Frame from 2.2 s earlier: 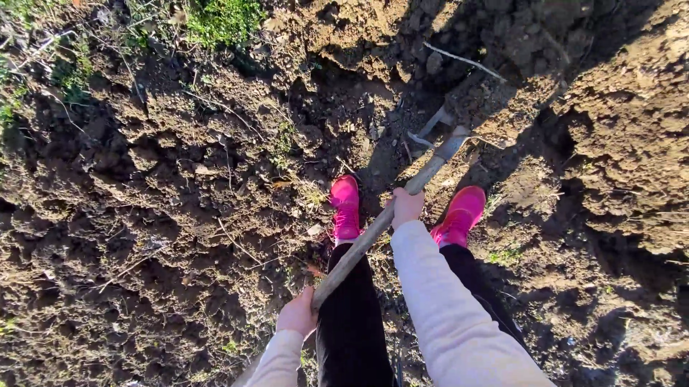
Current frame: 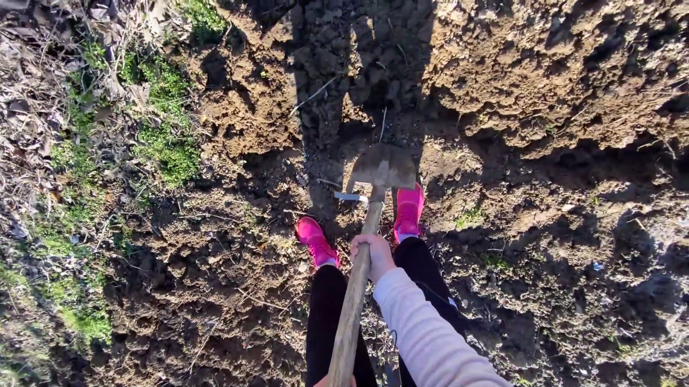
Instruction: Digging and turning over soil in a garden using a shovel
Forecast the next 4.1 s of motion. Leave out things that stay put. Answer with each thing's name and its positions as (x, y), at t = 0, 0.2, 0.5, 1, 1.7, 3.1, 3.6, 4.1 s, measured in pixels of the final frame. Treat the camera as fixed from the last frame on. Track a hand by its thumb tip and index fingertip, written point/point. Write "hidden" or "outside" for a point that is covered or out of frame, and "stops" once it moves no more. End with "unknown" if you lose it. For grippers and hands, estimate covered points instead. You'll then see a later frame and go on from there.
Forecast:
wooden-handled metal shovel: (367, 234) (374, 216) (381, 191) (373, 196) (378, 205) (417, 239) (423, 214) (416, 196)
right hand: (356, 239)/(358, 242) (362, 223)/(367, 221) (372, 183)/(374, 182) (366, 188)/(369, 186) (368, 210)/(378, 202) (402, 246)/(407, 247) (411, 214)/(414, 213) (406, 186)/(404, 185)

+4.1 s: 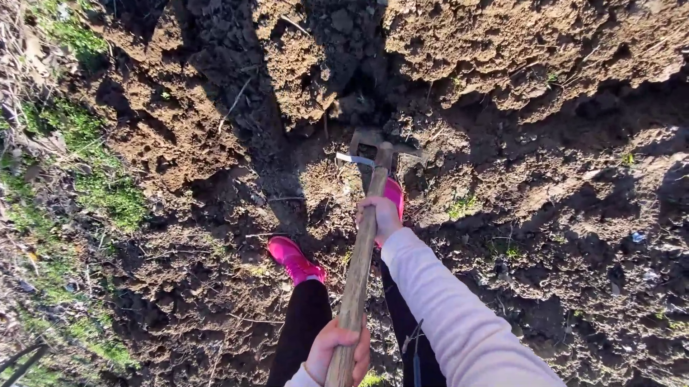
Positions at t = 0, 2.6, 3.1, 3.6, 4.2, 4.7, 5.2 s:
wooden-handled metal shovel: (368, 220) (300, 288) (299, 325) (311, 307) (295, 333) (302, 318) (323, 256)
right hand: (360, 204)/(362, 197) (278, 311)/(296, 296) (281, 339)/(294, 332) (295, 318)/(309, 309) (297, 298)/(301, 298) (306, 274)/(305, 282) (304, 267)/(319, 256)

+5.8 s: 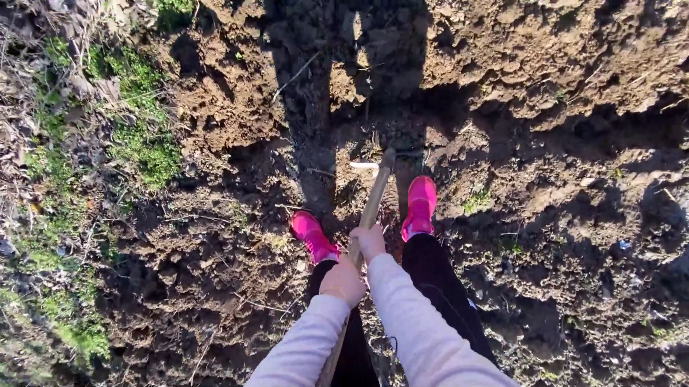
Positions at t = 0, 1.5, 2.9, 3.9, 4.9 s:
wooden-handled metal shovel: (365, 224) (378, 160) (313, 266) (310, 213) (300, 201)
left hand: (358, 282)/(350, 271) (337, 289)/(335, 279) unknown
right hand: (349, 232)/(362, 227) (361, 178)/(375, 171) (299, 272)/(304, 271) (301, 213)/(301, 227) (293, 196)/(300, 196)

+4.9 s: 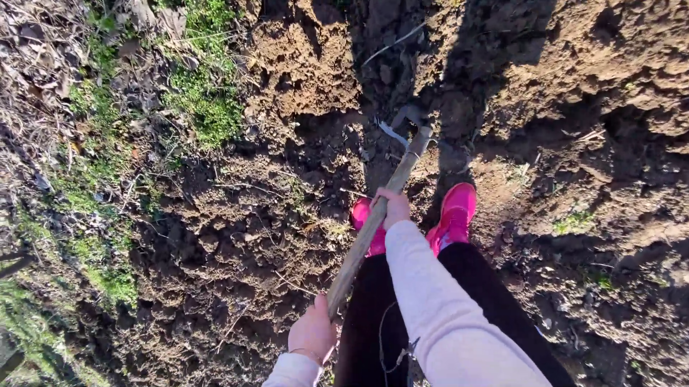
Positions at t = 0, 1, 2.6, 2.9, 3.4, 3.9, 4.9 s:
wooden-handled metal shovel: (386, 197) (434, 192) (351, 316) (342, 315) (344, 310) (358, 261) (361, 238)
left hand: (332, 320)/(324, 307) (367, 349)/(363, 325) outside outside outside (363, 324)/(361, 323) (354, 368)/(344, 355)
right hand: (376, 188)/(384, 189) (409, 215)/(424, 207) (337, 311)/(342, 305) (336, 293)/(341, 286) (342, 277)/(342, 278) (345, 261)/(352, 260) (342, 268)/(367, 254)

